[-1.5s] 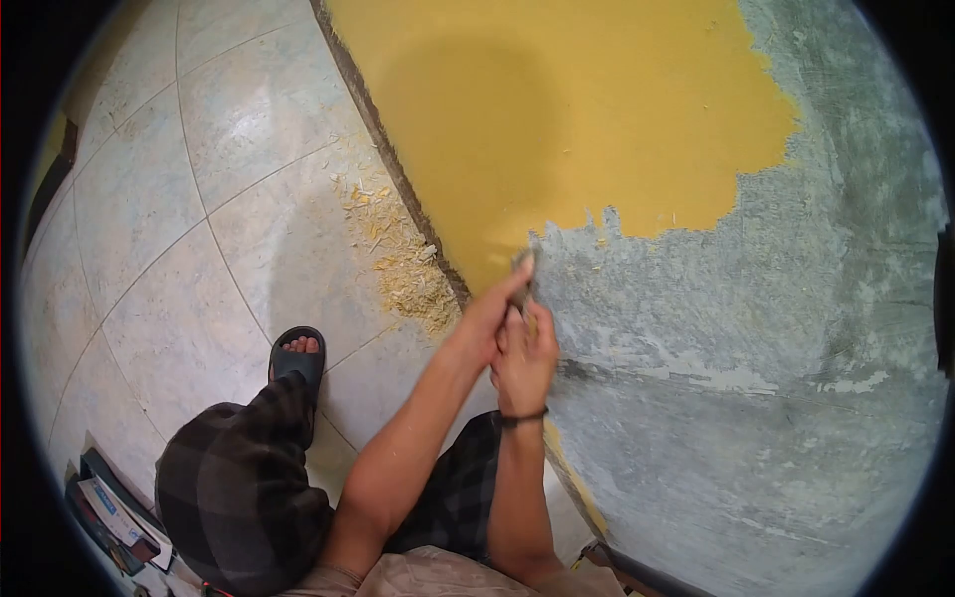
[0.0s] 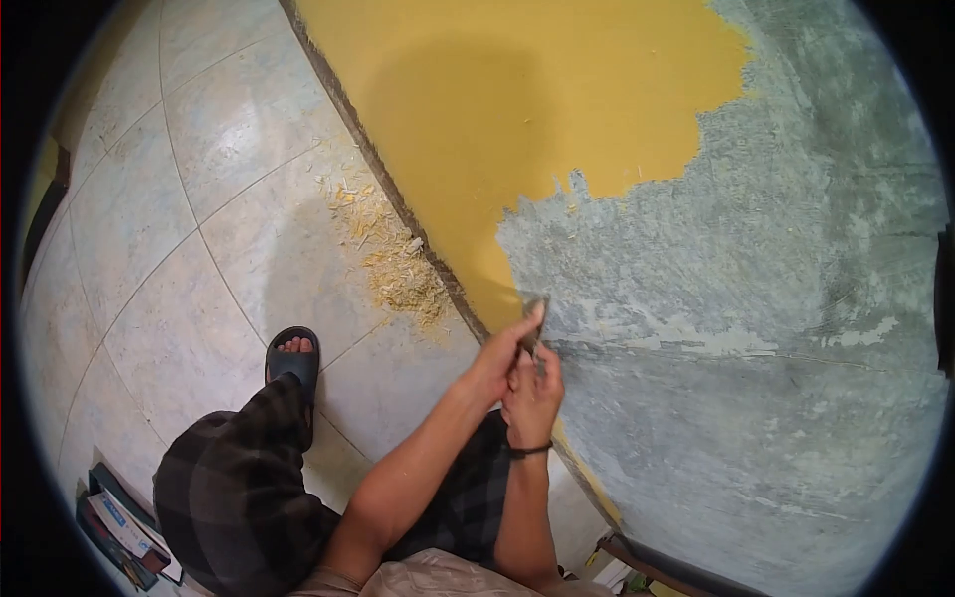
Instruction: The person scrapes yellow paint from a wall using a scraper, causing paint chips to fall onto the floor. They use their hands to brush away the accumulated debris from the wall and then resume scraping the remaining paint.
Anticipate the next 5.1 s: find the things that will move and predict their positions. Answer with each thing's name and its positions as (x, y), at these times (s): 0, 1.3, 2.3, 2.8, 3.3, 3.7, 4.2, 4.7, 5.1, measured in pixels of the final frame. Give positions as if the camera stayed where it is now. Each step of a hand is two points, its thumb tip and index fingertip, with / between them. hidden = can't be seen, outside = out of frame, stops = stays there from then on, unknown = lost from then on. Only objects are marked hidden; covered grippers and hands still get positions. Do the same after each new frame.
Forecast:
metal paint scraper with yellow handle: (528, 343) (554, 351) (546, 327) (535, 309) (517, 271) (559, 385) (499, 415) (508, 413) (444, 413)
left hand: (532, 304)/(532, 328) (556, 297)/(558, 334) (543, 265)/(548, 281) (540, 264)/(537, 295) (513, 239)/(521, 251) (435, 317)/(464, 338) (450, 338)/(455, 357) (438, 356)/(439, 370) (556, 489)/(507, 474)
right hand: (522, 349)/(524, 342) (548, 358)/(551, 348) (540, 337)/(542, 328) (533, 322)/(535, 314) (508, 290)/(509, 284) (556, 383)/(556, 366) (505, 423)/(498, 424) (506, 436)/(512, 426) (446, 429)/(451, 420)

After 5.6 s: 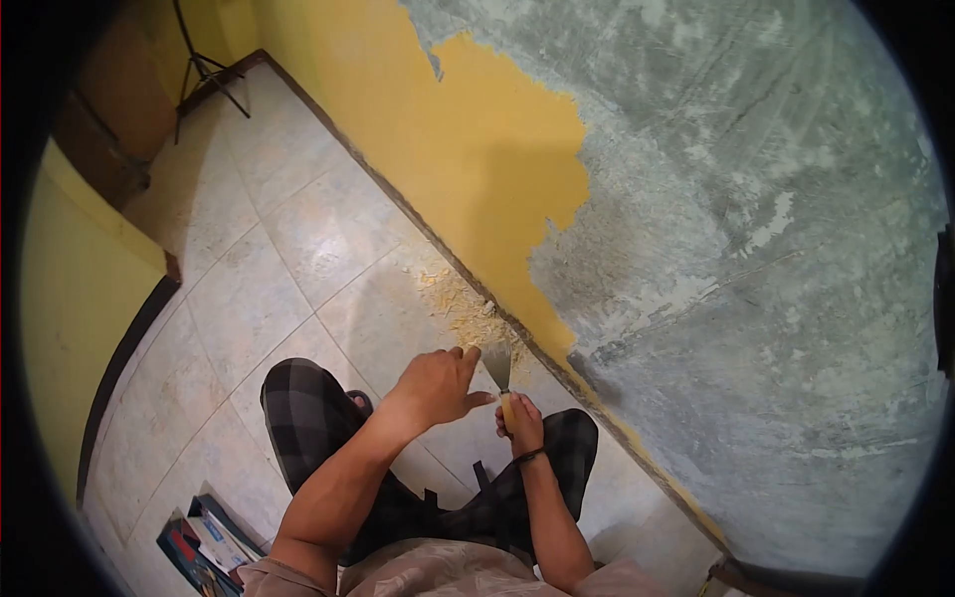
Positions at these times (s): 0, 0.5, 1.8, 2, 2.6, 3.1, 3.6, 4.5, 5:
metal paint scraper with yellow handle: (503, 387) (494, 335) (557, 370) (590, 395) (557, 387) (566, 382) (528, 356) (552, 279) (551, 280)
left hand: (491, 397)/(468, 359) (489, 305)/(478, 286) (497, 322)/(492, 318) (537, 334)/(547, 304) (510, 339)/(514, 301) (493, 328)/(496, 303) (536, 318)/(546, 337) (558, 246)/(565, 265) (559, 247)/(565, 262)
right hand: (514, 394)/(504, 400) (497, 347)/(501, 331) (551, 381)/(559, 371) (574, 408)/(594, 400) (547, 399)/(564, 395) (556, 392)/(571, 389) (523, 371)/(534, 351) (547, 291)/(559, 277) (547, 289)/(557, 280)

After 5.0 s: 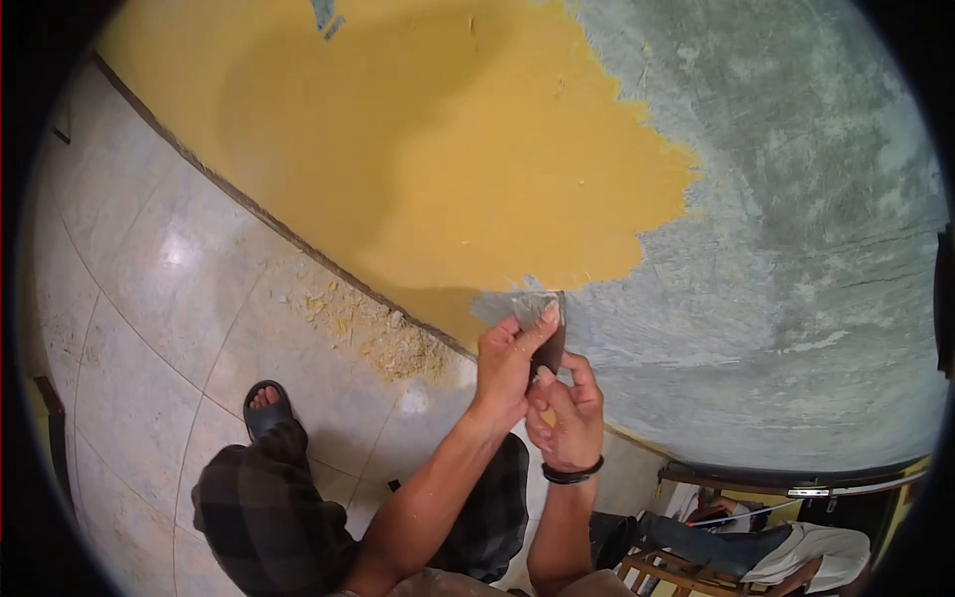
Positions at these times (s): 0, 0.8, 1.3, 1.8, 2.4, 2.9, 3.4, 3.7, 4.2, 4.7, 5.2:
metal paint scraper with yellow handle: (545, 358) (510, 314) (534, 363) (528, 347) (513, 345) (509, 341) (511, 337) (515, 340) (496, 326) (523, 367) (501, 332)
left hand: (549, 312)/(553, 325) (508, 272)/(512, 308) (535, 314)/(535, 339) (530, 306)/(532, 330) (510, 300)/(517, 316) (511, 298)/(517, 325) (511, 297)/(517, 328) (509, 291)/(517, 325) (489, 281)/(494, 317) (521, 323)/(517, 352) (493, 295)/(504, 325)
right hand: (546, 375)/(550, 354) (519, 339)/(521, 318) (536, 394)/(542, 358) (537, 374)/(537, 348) (517, 370)/(519, 345) (519, 361)/(519, 343) (519, 360)/(520, 345) (520, 362)/(519, 349) (499, 347)/(498, 332) (523, 382)/(524, 372) (507, 356)/(506, 344)

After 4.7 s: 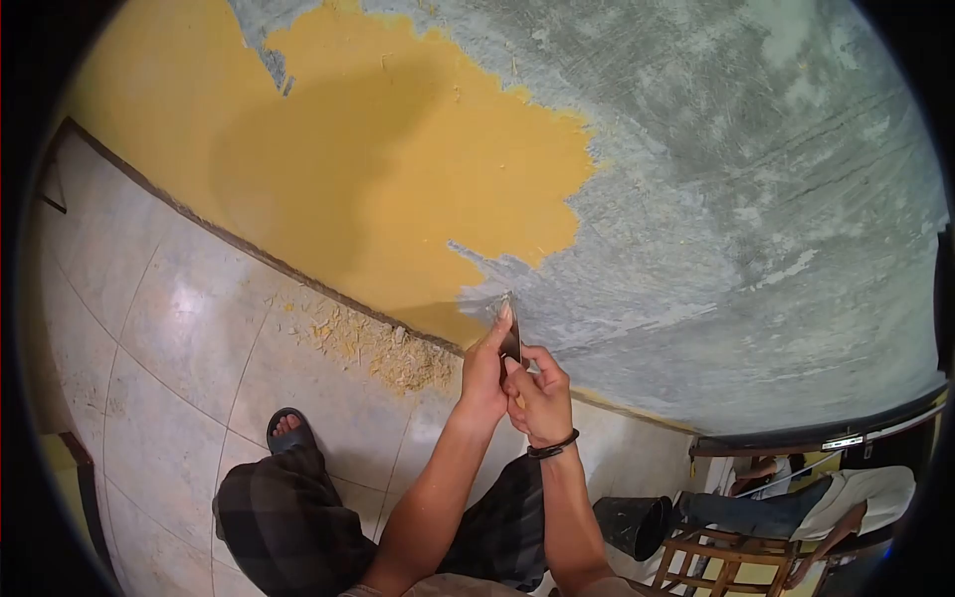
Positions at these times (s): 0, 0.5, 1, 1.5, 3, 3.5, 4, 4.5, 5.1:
metal paint scraper with yellow handle: (509, 349) (481, 319) (481, 323) (463, 313) (487, 341) (487, 338) (494, 341) (495, 337) (481, 329)
left hand: (500, 309)/(501, 337) (470, 288)/(484, 313) (474, 287)/(484, 314) (459, 278)/(466, 303) (475, 297)/(484, 319) (481, 305)/(494, 315) (484, 305)/(497, 315) (475, 291)/(486, 309) (471, 292)/(480, 312)
right hand: (510, 363)/(510, 354) (488, 339)/(487, 329) (487, 344)/(490, 331) (474, 331)/(474, 319) (488, 356)/(487, 339) (493, 355)/(492, 337) (497, 358)/(497, 341) (495, 353)/(494, 337) (488, 346)/(488, 330)

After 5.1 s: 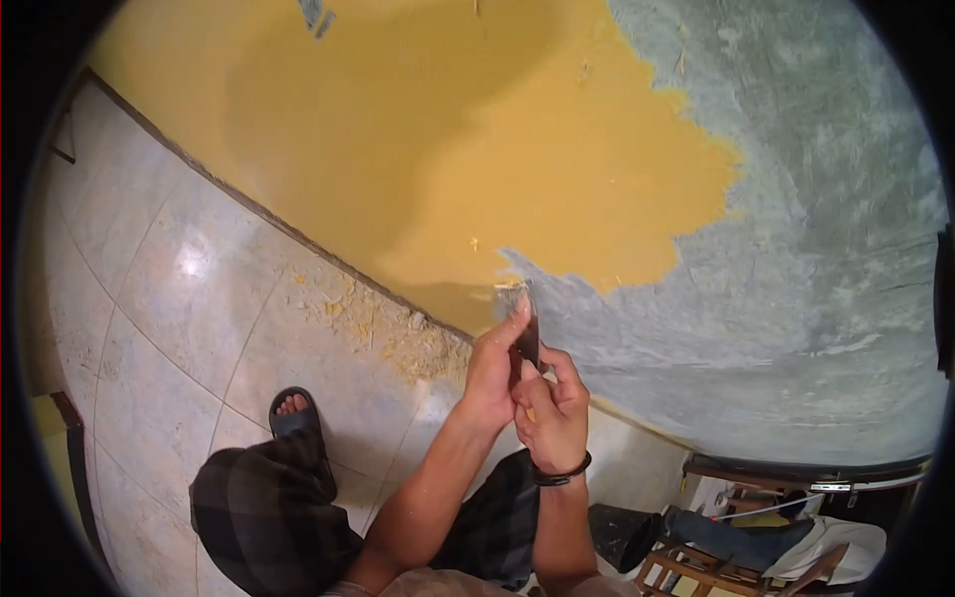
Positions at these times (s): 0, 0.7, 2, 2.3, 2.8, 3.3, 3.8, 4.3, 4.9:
metal paint scraper with yellow handle: (524, 349) (522, 341) (500, 330) (494, 326) (486, 325) (512, 389) (458, 438) (460, 445) (457, 428)
left hand: (517, 304)/(524, 328) (515, 291)/(525, 321) (494, 274)/(503, 299) (488, 275)/(499, 303) (469, 278)/(487, 294) (498, 360)/(514, 375) (459, 410)/(462, 427) (460, 424)/(462, 441) (417, 436)/(412, 448)
right hand: (530, 371)/(531, 352) (523, 359)/(522, 344) (502, 348)/(503, 333) (501, 352)/(501, 336) (488, 347)/(488, 333) (511, 407)/(508, 395) (458, 447)/(458, 434) (460, 453)/(457, 447) (451, 441)/(452, 426)

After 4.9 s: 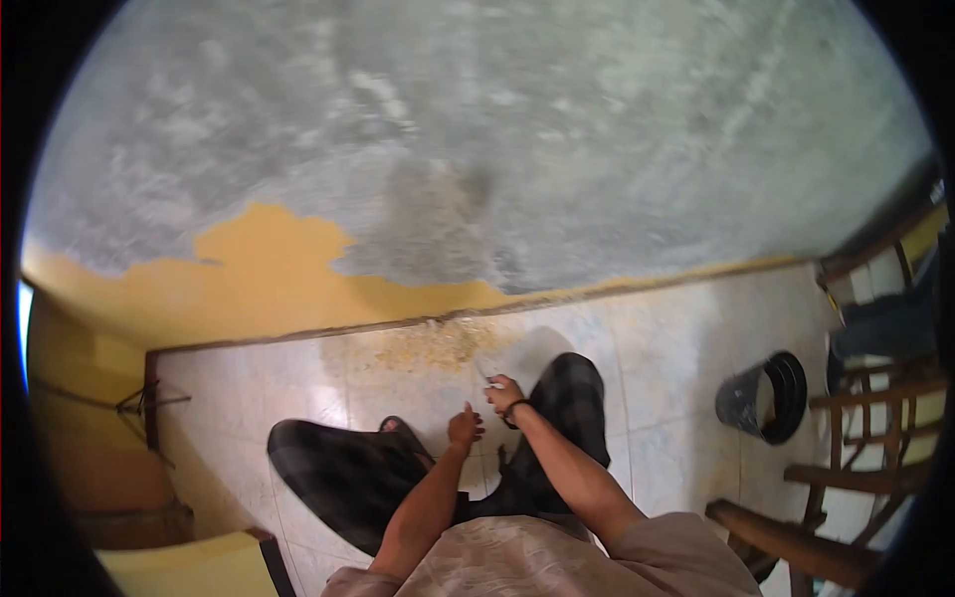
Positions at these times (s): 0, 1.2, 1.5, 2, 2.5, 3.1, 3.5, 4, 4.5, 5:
metal paint scraper with yellow handle: (486, 379) (439, 335) (397, 291) (426, 288) (383, 285) (390, 285) (381, 282) (371, 278) (366, 271) (363, 270)
left hand: (466, 402)/(479, 415) (415, 313)/(444, 321) (367, 271)/(393, 272) (403, 269)/(425, 286) (359, 274)/(382, 277) (374, 264)/(391, 274) (359, 256)/(381, 264) (347, 255)/(370, 266) stops
right hand: (483, 390)/(486, 380) (442, 350)/(440, 336) (402, 308)/(401, 290) (427, 298)/(428, 287) (385, 295)/(384, 289) (396, 297)/(397, 288) (386, 293)/(389, 287) (378, 291)/(378, 280) (369, 282)/(369, 271) (355, 285)/(358, 275)

